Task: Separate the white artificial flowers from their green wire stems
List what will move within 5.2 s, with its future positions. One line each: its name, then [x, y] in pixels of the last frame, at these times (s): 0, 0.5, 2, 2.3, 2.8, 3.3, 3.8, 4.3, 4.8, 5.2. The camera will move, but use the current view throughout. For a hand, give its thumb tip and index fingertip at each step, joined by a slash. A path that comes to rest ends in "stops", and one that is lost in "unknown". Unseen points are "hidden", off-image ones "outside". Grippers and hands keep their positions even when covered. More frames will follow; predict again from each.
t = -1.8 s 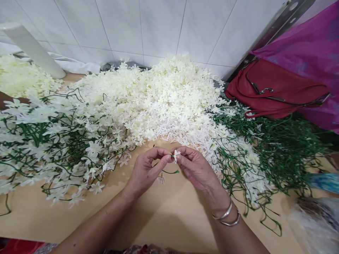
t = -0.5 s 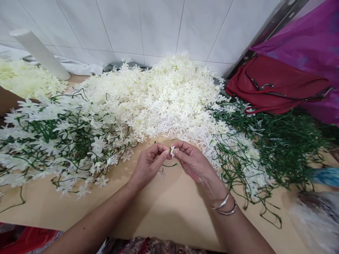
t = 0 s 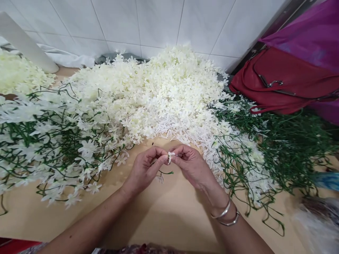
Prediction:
curved green wire stem: [165, 173] [164, 165] [146, 158] [146, 158] [146, 158] [146, 158] hidden hidden hidden [157, 159]
small white artificial flower: [171, 157] [169, 150] [154, 148] [154, 148] hidden hidden hidden hidden hidden [155, 149]
small white artificial flower: hidden hidden hidden hidden hidden [176, 137] [177, 141] [185, 146] [178, 151] [183, 146]
left hand: [167, 156]/[167, 160] [165, 150]/[164, 150] [160, 181]/[160, 172] [174, 181]/[172, 180] [179, 117]/[182, 115] [175, 140]/[170, 145] [181, 145]/[178, 138] [183, 152]/[187, 145] [167, 154]/[167, 142] [157, 162]/[158, 158]
right hand: [168, 156]/[172, 157] [179, 149]/[178, 146] [181, 147]/[179, 151] [184, 145]/[180, 146] [191, 142]/[186, 141] [188, 143]/[184, 141] [188, 146]/[189, 146] [185, 149]/[191, 145] [179, 150]/[180, 151] [181, 147]/[185, 149]

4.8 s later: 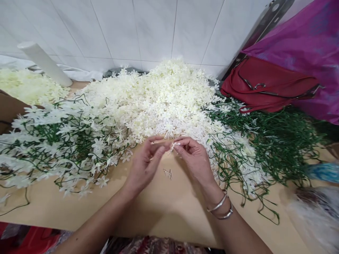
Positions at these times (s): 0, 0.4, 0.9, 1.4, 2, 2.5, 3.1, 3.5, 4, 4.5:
curved green wire stem: hidden [157, 156] [145, 153] [152, 187] [156, 176] [157, 177] [156, 176] [156, 176] [157, 176] [155, 174]
small white artificial flower: hidden [155, 146] [161, 162] [171, 184] [165, 175] [167, 176] [164, 171] [166, 174] [166, 173] [165, 171]
small white artificial flower: [174, 146] [178, 143] [162, 187] [180, 137] [166, 163] [163, 164] [160, 163] [163, 164] [162, 164] [161, 161]
left hand: [164, 148]/[164, 139] [157, 158]/[158, 155] [147, 153]/[150, 154] [154, 168]/[157, 163] [159, 162]/[159, 164] [161, 165]/[160, 165] [157, 163]/[158, 165] [159, 164]/[159, 164] [158, 163]/[159, 167] [156, 161]/[159, 163]
right hand: [175, 145]/[176, 146] [177, 143]/[180, 145] [159, 192]/[163, 186] [178, 137]/[181, 138] [166, 162]/[168, 164] [162, 164]/[165, 164] [158, 162]/[161, 163] [160, 164]/[163, 163] [159, 163]/[162, 164] [160, 162]/[161, 156]

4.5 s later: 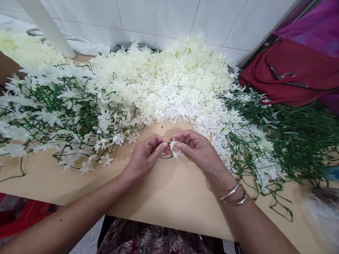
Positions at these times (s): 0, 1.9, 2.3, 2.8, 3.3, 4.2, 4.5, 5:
left hand: [168, 143]/[170, 146] [59, 65]/[34, 30] [164, 116]/[163, 100] [183, 119]/[180, 121] [177, 113]/[174, 120] [185, 116]/[182, 112] [184, 118]/[181, 117] [186, 117]/[177, 114]
right hand: [174, 144]/[174, 139] [183, 135]/[183, 138] [184, 134]/[183, 138] [198, 126]/[196, 126] [187, 136]/[184, 140] [199, 129]/[195, 124] [200, 128]/[196, 128] [198, 129]/[194, 128]

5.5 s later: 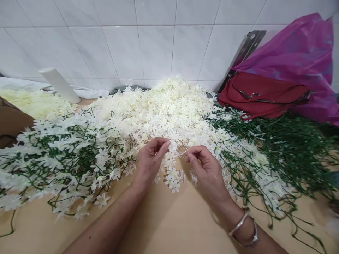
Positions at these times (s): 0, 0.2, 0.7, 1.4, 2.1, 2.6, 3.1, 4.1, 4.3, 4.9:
small white artificial flower: [171, 144] [171, 143] [171, 145] [171, 144] [173, 147] [182, 156] [185, 154] [191, 154] [196, 156] [202, 150]
left hand: [171, 144]/[171, 144] [172, 144]/[172, 139] [175, 144]/[169, 144] [176, 144]/[170, 141] [179, 146]/[171, 148] [186, 151]/[182, 156] [187, 153]/[188, 156] [186, 159]/[195, 155] [187, 161]/[197, 157] [164, 141]/[164, 134]
right hand: [189, 153]/[188, 154] [189, 153]/[188, 154] [189, 154]/[186, 154] [188, 153]/[188, 153] [188, 154]/[189, 153] [188, 157]/[187, 158] [189, 156]/[187, 158] [189, 156]/[191, 158] [189, 156]/[193, 152] [197, 151]/[204, 153]

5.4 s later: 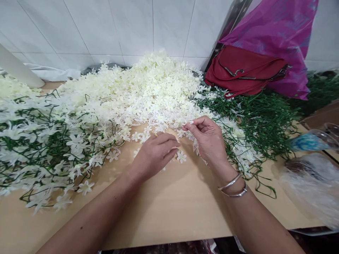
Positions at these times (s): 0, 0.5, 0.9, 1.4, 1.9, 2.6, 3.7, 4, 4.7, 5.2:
small white artificial flower: [187, 126] [183, 126] [173, 133] hidden hidden [165, 144] [176, 135] [172, 139] [168, 141] [167, 141]
curved green wire stem: hidden hidden hidden hidden [190, 117] [156, 140] [158, 143] [163, 148] [162, 151] [163, 150]
left hand: [177, 149]/[180, 148] [169, 142]/[172, 142] [160, 130]/[163, 127] [196, 120]/[197, 121] [180, 108]/[184, 113] [153, 131]/[155, 127] [154, 135]/[155, 137] [160, 141]/[161, 142] [162, 143]/[162, 146] [165, 144]/[163, 148]
right hand: [186, 124]/[193, 125] [183, 125]/[186, 127] [173, 131]/[175, 135] [168, 141]/[170, 144] [169, 140]/[168, 144] [163, 143]/[163, 144] [173, 135]/[176, 136] [168, 140]/[171, 138] [166, 142]/[168, 142] [165, 143]/[168, 143]

